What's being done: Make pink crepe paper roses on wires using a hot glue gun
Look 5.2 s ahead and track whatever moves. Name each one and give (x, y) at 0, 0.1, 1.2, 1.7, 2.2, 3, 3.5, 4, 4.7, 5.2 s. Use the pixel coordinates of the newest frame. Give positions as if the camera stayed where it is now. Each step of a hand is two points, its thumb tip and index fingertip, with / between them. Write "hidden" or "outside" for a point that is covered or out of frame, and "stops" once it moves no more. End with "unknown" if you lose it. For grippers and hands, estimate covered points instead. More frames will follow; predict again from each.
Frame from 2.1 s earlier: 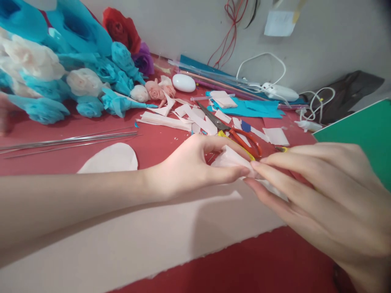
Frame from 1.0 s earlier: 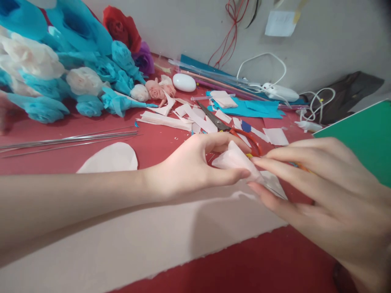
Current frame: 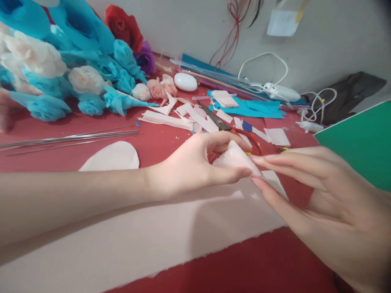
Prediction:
left hand: (253, 172)/(251, 154) (253, 172)/(252, 156) (258, 176)/(256, 153) (261, 172)/(256, 165) (249, 172)/(249, 165) (251, 171)/(237, 175) (251, 170)/(242, 171) (249, 169)/(236, 172) (251, 170)/(241, 173) (247, 169)/(233, 174)
right hand: (262, 178)/(267, 164) (260, 177)/(264, 161) (263, 177)/(266, 162) (268, 181)/(269, 163) (261, 175)/(273, 150) (268, 175)/(272, 165) (276, 162)/(288, 141) (278, 150)/(282, 151) (272, 155)/(270, 137) (275, 150)/(277, 144)

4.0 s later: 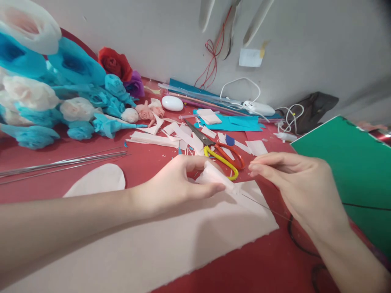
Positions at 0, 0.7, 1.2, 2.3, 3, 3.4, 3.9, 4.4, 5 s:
pink crepe paper rose on wire: (216, 177) (217, 177) (217, 177) (217, 177) (217, 177) (218, 187) (220, 188) (220, 186) (231, 161)
left hand: (225, 185)/(216, 187) (226, 185)/(220, 188) (224, 184)/(215, 189) (224, 183)/(215, 187) (224, 185)/(218, 188) (227, 195)/(225, 194) (224, 197)/(225, 192) (226, 195)/(227, 188) (229, 190)/(223, 161)
right hand: (249, 166)/(253, 166) (244, 171)/(243, 154) (245, 167)/(249, 160) (241, 169)/(243, 176) (242, 168)/(239, 169) (243, 162)/(239, 161) (236, 166)/(228, 160) (239, 186)/(226, 188) (238, 181)/(230, 177)

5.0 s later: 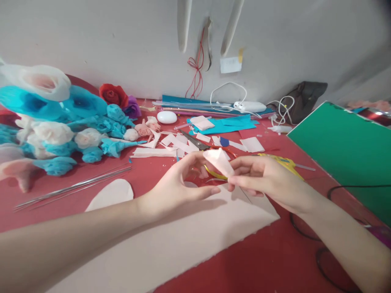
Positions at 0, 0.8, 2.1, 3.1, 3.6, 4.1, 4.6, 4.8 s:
pink crepe paper rose on wire: (220, 162) (246, 143) (261, 164) (246, 196) (248, 203) (234, 174) (230, 163) (224, 156)
left hand: (220, 187)/(214, 163) (217, 190)/(220, 192) (207, 159)/(207, 167) (230, 192)/(241, 188) (233, 198)/(241, 187) (232, 190)/(240, 187) (237, 194)/(244, 188) (234, 188)/(239, 190)
right hand: (227, 179)/(223, 176) (233, 162)/(235, 162) (236, 170)/(242, 159) (223, 193)/(222, 188) (227, 190)/(225, 193) (222, 190)/(221, 193) (226, 195)/(231, 206) (237, 191)/(241, 190)

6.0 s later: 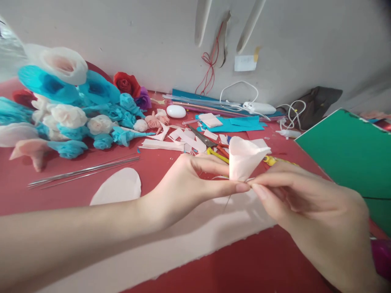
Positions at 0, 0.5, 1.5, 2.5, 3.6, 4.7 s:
pink crepe paper rose on wire: (246, 160) (241, 159) (245, 160) (243, 160) (249, 171) (250, 173)
left hand: (250, 188)/(252, 186) (251, 185)/(249, 190) (256, 189)/(259, 196) (252, 189)/(256, 195) (258, 203)/(255, 204) (257, 204)/(253, 207)
right hand: (256, 186)/(254, 194) (264, 186)/(264, 196) (259, 190)/(255, 198) unknown

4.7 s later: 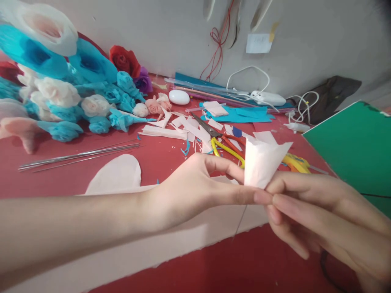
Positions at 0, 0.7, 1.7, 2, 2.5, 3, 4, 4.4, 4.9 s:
pink crepe paper rose on wire: (263, 164) (271, 172) (298, 222) (284, 210) (276, 201) (258, 172) (264, 164) (263, 165) (270, 154)
left hand: (271, 198)/(266, 201) (272, 194)/(276, 198) (279, 210)/(294, 189) (274, 201)/(279, 184) (256, 184)/(277, 161) (249, 182)/(264, 163) (225, 162)/(240, 142) (193, 172)/(194, 174) (195, 159)/(199, 164)
right hand: (267, 199)/(278, 231) (246, 196)/(237, 194) (254, 203)/(246, 194) (251, 189)/(252, 183) (251, 180)/(245, 169) (245, 177)/(242, 174) (253, 170)/(249, 161) (255, 165)/(260, 158) (259, 161)/(265, 159)

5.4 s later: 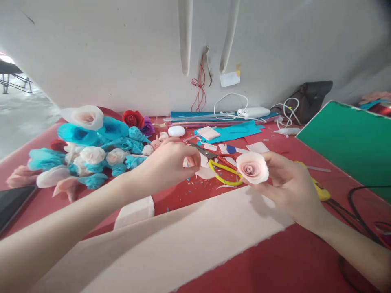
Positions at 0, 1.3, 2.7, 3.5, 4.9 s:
pink crepe paper rose on wire: (252, 168) (255, 191) (237, 181) (232, 179) (228, 171)
small pink crepe paper petal: (205, 168) (224, 165) (224, 169) (224, 179) (223, 175)
left hand: (196, 168)/(198, 173) (225, 163)/(238, 187) (224, 188)/(239, 173) (239, 196)/(251, 186) (240, 181)/(246, 180)
right hand: (244, 177)/(249, 173) (236, 194)/(245, 188) (229, 194)/(240, 188) (231, 192)/(245, 191) (237, 190)/(230, 198)

